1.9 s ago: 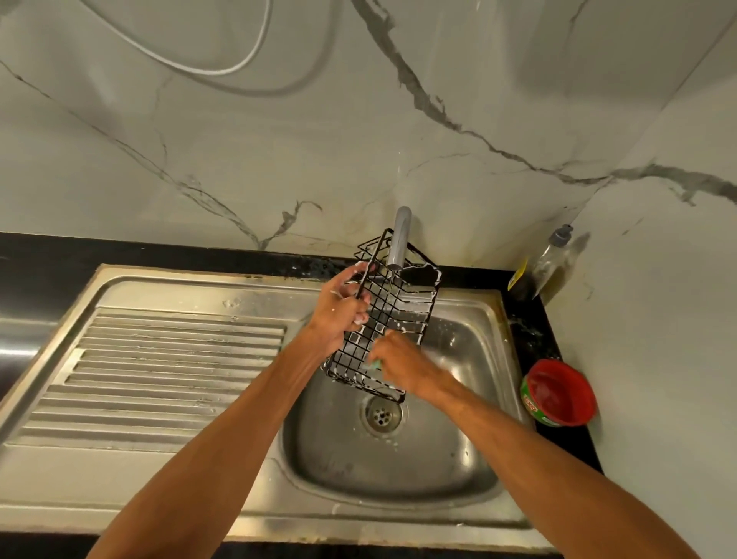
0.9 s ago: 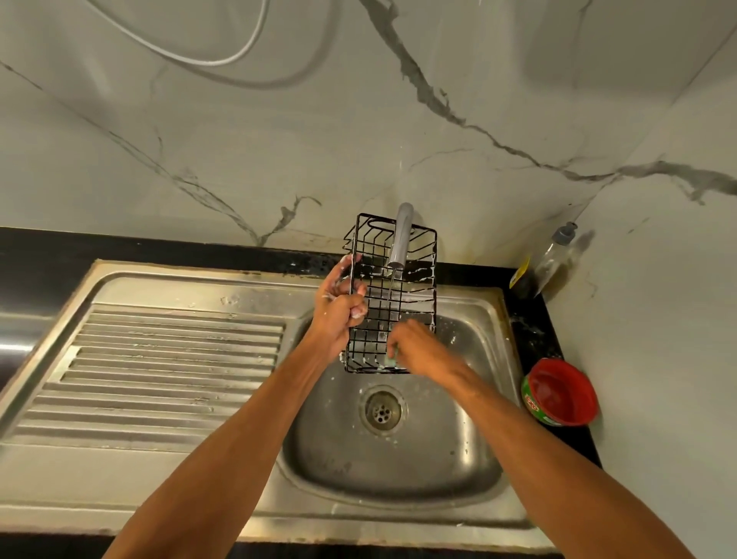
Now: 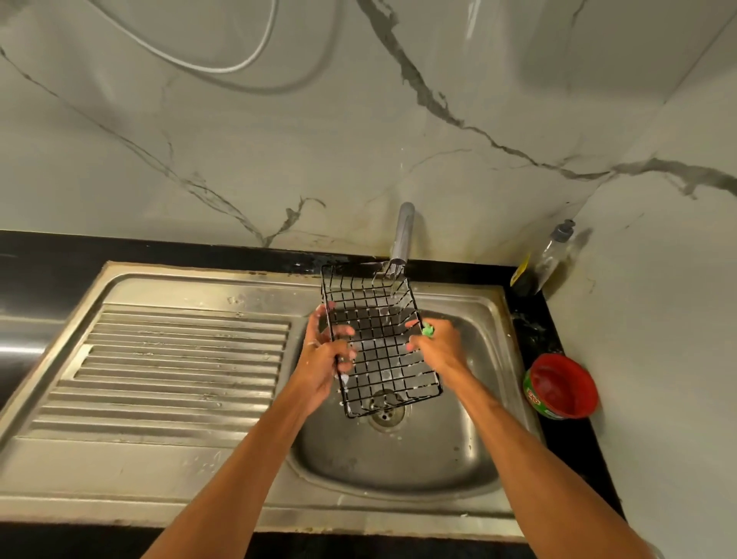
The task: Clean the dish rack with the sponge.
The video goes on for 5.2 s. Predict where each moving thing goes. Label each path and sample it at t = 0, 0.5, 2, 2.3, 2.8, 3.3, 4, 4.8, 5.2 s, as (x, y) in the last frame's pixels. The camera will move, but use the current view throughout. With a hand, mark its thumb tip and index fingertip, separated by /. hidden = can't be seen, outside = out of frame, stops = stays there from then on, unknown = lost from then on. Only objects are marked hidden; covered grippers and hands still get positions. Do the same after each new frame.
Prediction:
black wire dish rack: (378, 343) (386, 358) (416, 318) (428, 314) (427, 304) (431, 312) (422, 302) (384, 300) (372, 298)
green sponge: (428, 331) (434, 327) (378, 324) (383, 314) (383, 345) (374, 347) (383, 321) (400, 332) (391, 332)
left hand: (349, 356)/(338, 307) (343, 330)/(320, 288) (359, 334)/(348, 301) (376, 331)/(365, 298) (370, 287)/(354, 285) (370, 290)/(354, 280) (358, 281)/(348, 271) (333, 281)/(317, 263) (318, 279)/(302, 258)
right hand: (410, 345)/(407, 327) (414, 343)/(409, 325) (378, 324)/(372, 312) (382, 313)/(377, 306) (391, 342)/(380, 336) (377, 344)/(364, 339) (386, 322)/(380, 317) (406, 332)/(397, 328) (398, 335)/(385, 336)

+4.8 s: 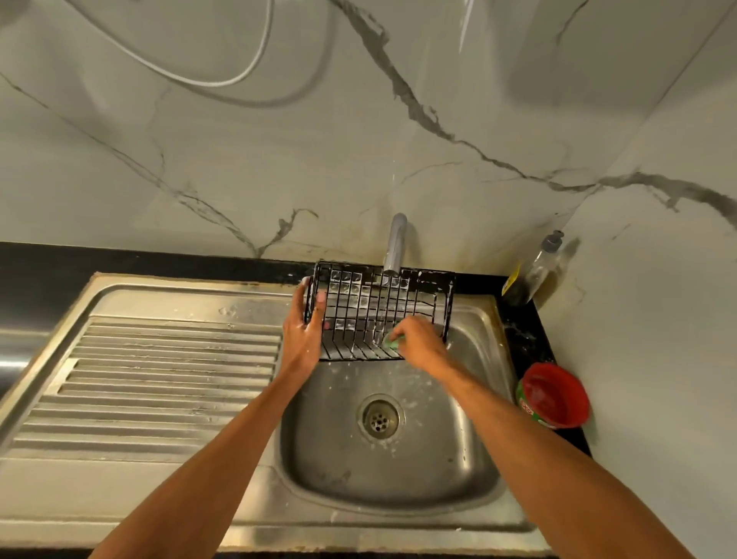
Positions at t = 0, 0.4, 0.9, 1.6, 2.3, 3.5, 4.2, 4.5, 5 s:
black wire dish rack: (378, 311) (366, 309) (362, 307) (375, 319) (395, 340) (422, 352) (381, 344) (363, 326) (361, 335)
green sponge: (394, 342) (384, 343) (401, 321) (400, 300) (387, 301) (362, 312) (398, 309) (392, 297) (397, 292)
left hand: (326, 293)/(311, 274) (311, 290)/(295, 269) (308, 292)/(290, 274) (320, 303)/(306, 288) (329, 333)/(313, 318) (359, 330)/(353, 316) (316, 330)/(309, 316) (296, 317)/(287, 305) (299, 328)/(292, 315)
right hand: (399, 342)/(390, 339) (392, 345)/(378, 346) (402, 323)/(398, 317) (400, 299)/(401, 284) (397, 304)/(402, 295) (364, 324)/(370, 307) (402, 301)/(410, 302) (392, 305)/(401, 297) (409, 292)/(404, 296)

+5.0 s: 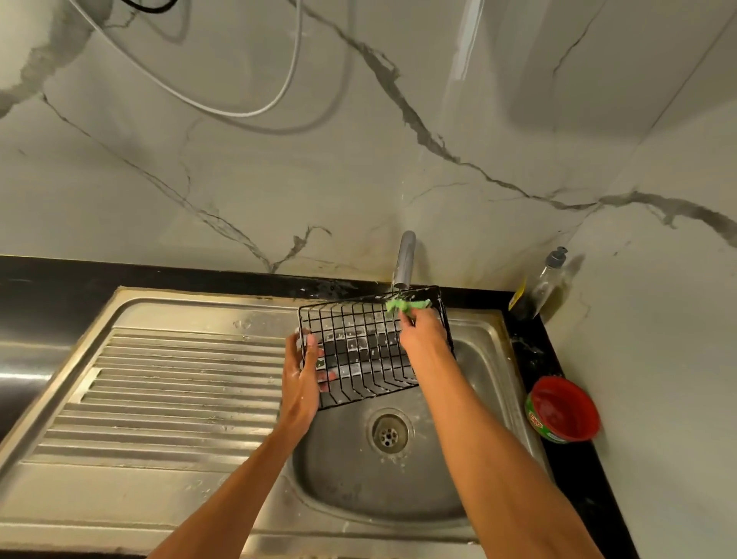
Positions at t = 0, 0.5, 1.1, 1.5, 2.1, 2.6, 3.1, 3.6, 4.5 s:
black wire dish rack: (373, 346) (362, 334) (361, 328) (371, 318) (375, 320) (366, 303) (373, 297) (378, 313) (393, 326)
green sponge: (407, 305) (423, 325) (377, 364) (381, 348) (382, 366) (392, 359) (399, 362) (392, 362) (368, 354)
left hand: (314, 338)/(307, 326) (316, 301)/(305, 294) (355, 271)/(333, 255) (364, 265)/(341, 251) (362, 265)/(342, 251) (345, 258)/(325, 244) (340, 256)/(325, 245) (344, 272)/(325, 261) (349, 304)/(328, 284)
right hand: (418, 306)/(413, 310) (432, 326)/(427, 309) (386, 368)/(372, 361) (395, 344)/(381, 343) (391, 365)/(384, 370) (401, 353)/(391, 358) (397, 346)/(394, 352) (388, 361)/(374, 358) (376, 349)/(363, 339)

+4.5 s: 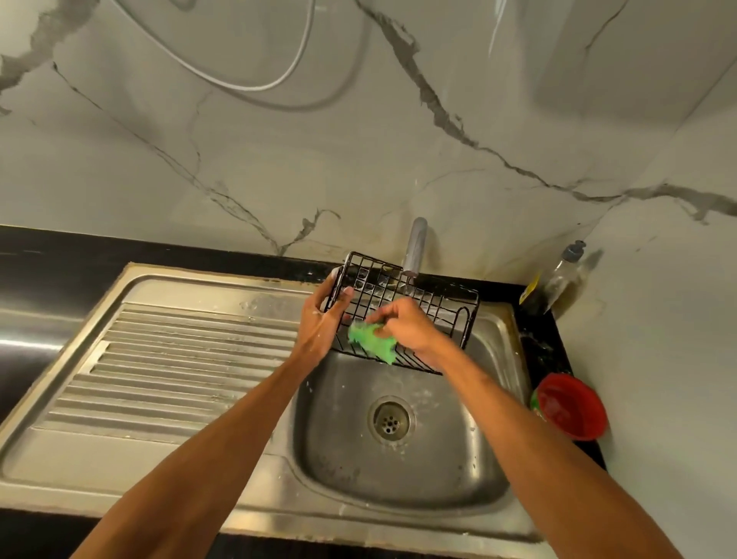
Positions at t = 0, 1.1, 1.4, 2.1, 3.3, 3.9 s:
black wire dish rack: (400, 315) (418, 347) (436, 362) (428, 354) (419, 336) (415, 333)
green sponge: (373, 341) (429, 341) (414, 320) (388, 326) (397, 308) (375, 362)
left hand: (356, 290)/(335, 268) (363, 330)/(348, 314) (379, 348)/(368, 330) (368, 336)/(362, 327) (361, 306)/(347, 300) (355, 304)/(344, 293)
right hand: (381, 337)/(369, 326) (438, 345)/(438, 331) (415, 326)/(424, 315) (397, 327)/(405, 317) (399, 323)/(394, 313) (391, 362)/(381, 356)

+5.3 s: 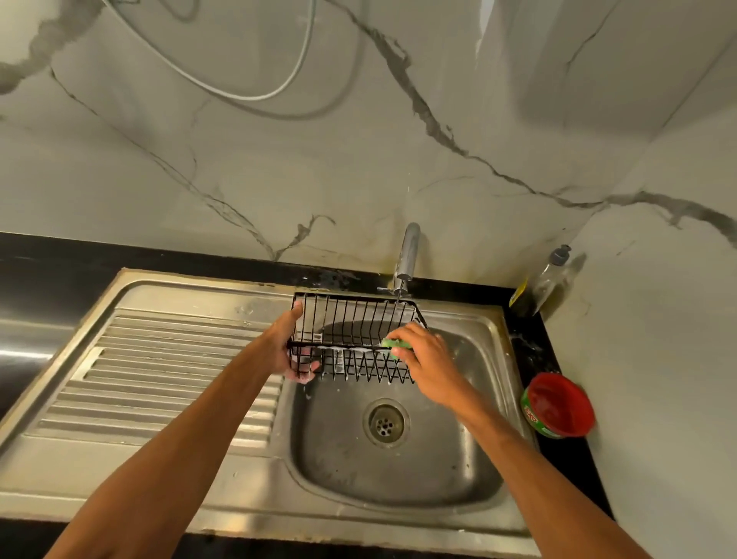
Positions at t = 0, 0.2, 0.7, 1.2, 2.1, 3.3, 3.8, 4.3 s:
black wire dish rack: (358, 339) (362, 347) (375, 351) (372, 358) (386, 359) (386, 349) (379, 362) (395, 349)
green sponge: (395, 345) (402, 346) (403, 327) (426, 315) (383, 309) (400, 307) (425, 327) (408, 299)
left hand: (305, 304)/(317, 345) (314, 311)/(323, 350) (388, 337)/(382, 333) (380, 328)/(373, 339) (369, 314)/(370, 325) (383, 316)/(368, 321) (360, 322)/(343, 326) (388, 331)/(391, 323)
right hand: (393, 348)/(385, 341) (398, 352)/(392, 339) (397, 334)/(393, 326) (437, 333)/(424, 310) (389, 311)/(379, 296) (409, 308)/(392, 301) (421, 324)/(407, 308) (409, 298)/(396, 283)

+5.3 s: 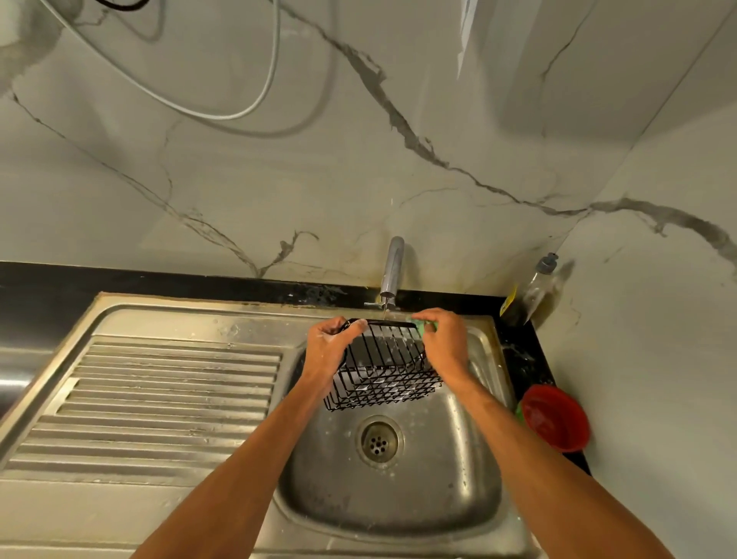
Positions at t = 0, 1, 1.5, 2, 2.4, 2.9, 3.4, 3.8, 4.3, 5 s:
black wire dish rack: (382, 364) (388, 359) (358, 382) (354, 377) (368, 377) (378, 370) (369, 374) (383, 371) (384, 370) (365, 354)
green sponge: (423, 326) (414, 309) (384, 312) (403, 314) (412, 314) (391, 306) (387, 328) (387, 315) (366, 321) (408, 339)
left hand: (364, 324)/(350, 340) (371, 345)/(358, 366) (368, 335)/(373, 342) (367, 329)/(352, 354) (356, 328)/(343, 354) (360, 326)/(353, 347) (346, 316)/(344, 330) (327, 326)/(328, 332) (322, 333)/(324, 340) (300, 340)/(300, 348)
right hand: (422, 326)/(412, 313) (416, 310)/(407, 306) (395, 326)/(382, 306) (408, 311)/(395, 303) (412, 315)/(398, 304) (388, 306)/(379, 298) (407, 342)/(388, 323) (397, 343)/(384, 318) (393, 349)/(372, 326) (426, 369)/(410, 343)

